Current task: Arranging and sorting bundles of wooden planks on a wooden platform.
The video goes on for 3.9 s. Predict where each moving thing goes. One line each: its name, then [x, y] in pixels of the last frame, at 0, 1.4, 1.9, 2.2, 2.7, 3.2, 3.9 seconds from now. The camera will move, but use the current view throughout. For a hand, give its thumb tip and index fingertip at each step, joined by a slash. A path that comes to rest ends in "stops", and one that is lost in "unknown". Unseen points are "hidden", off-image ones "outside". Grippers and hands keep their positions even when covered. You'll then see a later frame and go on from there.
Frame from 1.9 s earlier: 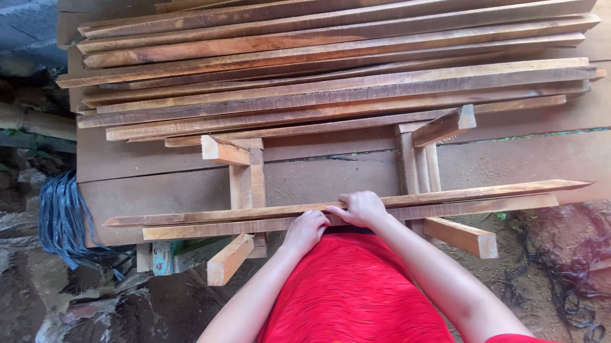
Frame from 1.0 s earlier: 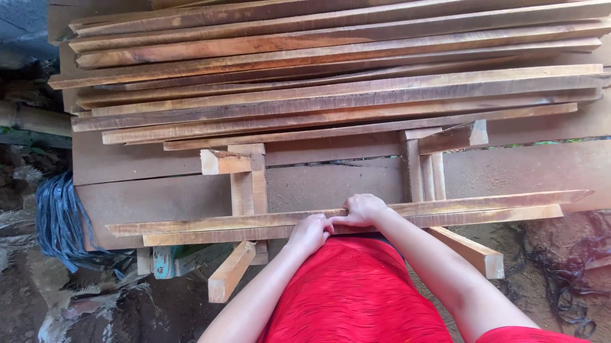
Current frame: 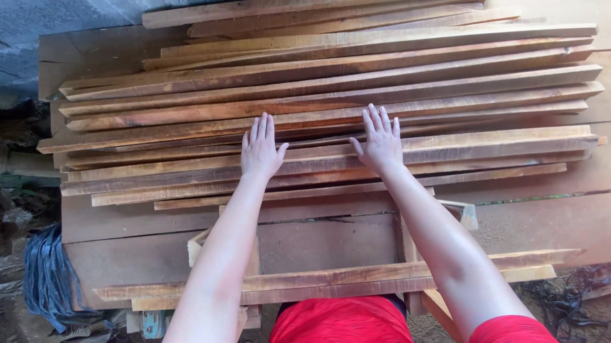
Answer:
long light-orange plank: [323, 118] [346, 257] [327, 238] [331, 231] [334, 240] [337, 264] [335, 254]
left hand: [287, 145]/[268, 114] [274, 276]/[271, 259] [289, 250]/[286, 235] [306, 255]/[307, 245] [324, 303]/[328, 288] stops
right hand: [351, 141]/[367, 109] [377, 267]/[388, 245] [352, 247]/[357, 232] [336, 243]/[337, 224] [322, 248]/[334, 231] [324, 272]/[337, 252] [326, 257]/[341, 248]

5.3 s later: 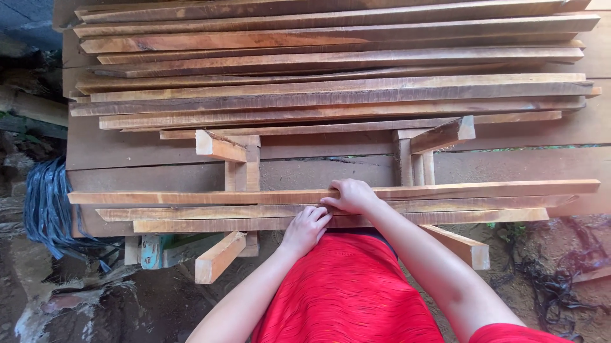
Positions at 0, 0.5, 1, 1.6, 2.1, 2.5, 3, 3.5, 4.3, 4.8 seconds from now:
left hand: [325, 228]/[329, 215] [326, 227]/[329, 214] [324, 229]/[329, 215] [326, 229]/[329, 216] [324, 231]/[307, 187] [324, 231]/[306, 188] [333, 167]/[320, 153] [296, 82]/[285, 67] [286, 81]/[284, 50] [287, 76]/[278, 55]
right hand: [321, 201]/[334, 190] [329, 196]/[336, 184] [332, 194]/[339, 181] [325, 207]/[335, 189] [320, 215]/[345, 201] [321, 214]/[343, 203] [329, 145]/[336, 142] [353, 78]/[361, 64] [352, 67]/[370, 39] [361, 69]/[373, 51]

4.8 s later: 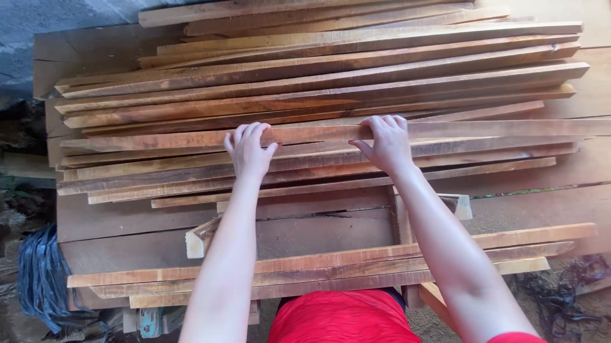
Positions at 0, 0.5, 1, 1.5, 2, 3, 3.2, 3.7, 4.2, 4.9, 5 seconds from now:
reddish plank with one pointed end: [329, 133] [339, 245] [341, 238] [331, 226] [337, 229] [339, 249] [338, 246] [338, 249] [336, 249] [337, 240] [338, 230]
left hand: [277, 148]/[267, 129] [286, 270]/[272, 248] [294, 256]/[284, 240] [296, 244]/[289, 229] [319, 300]/[324, 272] stops
right hand: [352, 143]/[364, 126] [404, 258]/[415, 233] [363, 249]/[369, 233] [348, 238]/[354, 219] [321, 240]/[331, 227] [320, 254]/[334, 244] [318, 254]/[330, 242] [315, 261]/[331, 245] [326, 260]/[331, 240] [315, 249]/[331, 237] [315, 240]/[330, 231]

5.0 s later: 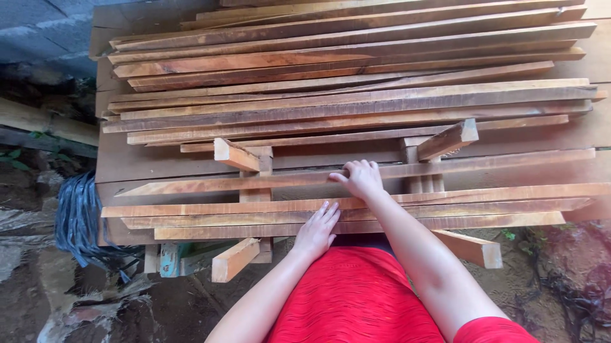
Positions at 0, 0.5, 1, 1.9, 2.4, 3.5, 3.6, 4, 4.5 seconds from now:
long light-orange plank: [353, 203] [352, 203] [348, 217] [343, 226] [351, 226] stops
left hand: [332, 237]/[337, 211] [340, 233]/[337, 210] [327, 230]/[322, 213] [322, 240]/[321, 209] [328, 236]/[327, 219] [326, 239]/[323, 223] [326, 237]/[324, 221] [335, 239]/[338, 226] [331, 229]/[335, 220]
right hand: [329, 178]/[344, 174] [339, 202]/[353, 202] [342, 228]/[352, 215] [352, 236]/[355, 218] [353, 234]/[358, 219] [352, 239]/[355, 220] [344, 234]/[354, 217] [338, 216]/[361, 216] [337, 216]/[368, 223]

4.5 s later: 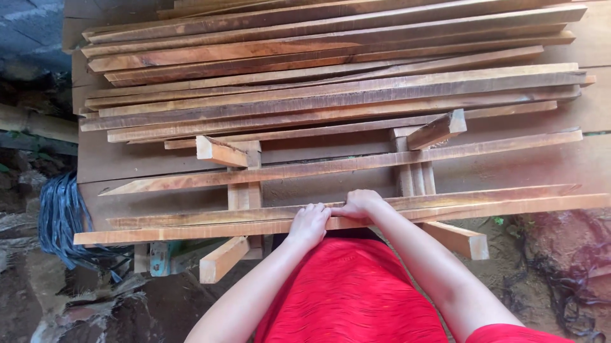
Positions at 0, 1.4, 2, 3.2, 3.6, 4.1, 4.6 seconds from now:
reddish plank with one pointed end: [341, 164] [340, 198] [343, 192] [335, 186] [334, 185] [339, 197] [340, 194]
left hand: [322, 225]/[326, 216] [331, 233]/[325, 221] stops
right hand: [327, 212]/[358, 218] [324, 204]/[344, 200] [326, 203]/[342, 194] [324, 186]/[329, 184] [319, 184]/[327, 175] [318, 201]/[333, 195] [317, 204]/[331, 191]

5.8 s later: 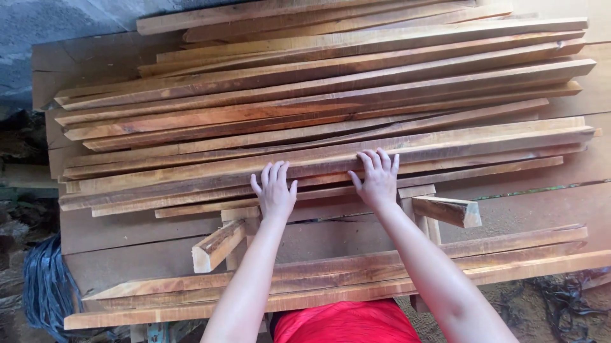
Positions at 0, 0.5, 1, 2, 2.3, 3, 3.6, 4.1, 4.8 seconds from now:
orange plank with a dark knot: [329, 104] [329, 104] [329, 104] [326, 137] [339, 147] [331, 122] [331, 122] [331, 122] hidden
long golden-brown plank: [323, 87] [323, 87] [323, 87] [323, 87] [323, 87] [318, 83] [317, 87] [325, 107] [324, 134]
long reddish-brown plank: [322, 71] [322, 71] [322, 71] [322, 71] [322, 71] [322, 71] [316, 68] [325, 93] [327, 94]
left hand: [296, 182]/[286, 162] [291, 156]/[282, 165] [289, 138]/[270, 107] [274, 156]/[266, 133] [281, 167]/[274, 149] [275, 92]/[260, 71] [280, 99]/[254, 67] [274, 126]/[258, 101] [281, 150]/[268, 129]
right hand: [350, 172]/[361, 150] [352, 146]/[362, 138] [354, 121]/[372, 85] [395, 140]/[402, 117] [388, 152]/[395, 131] [361, 87]/[374, 62] [349, 87]/[363, 58] [363, 104]/[365, 92] [359, 141]/[368, 121]

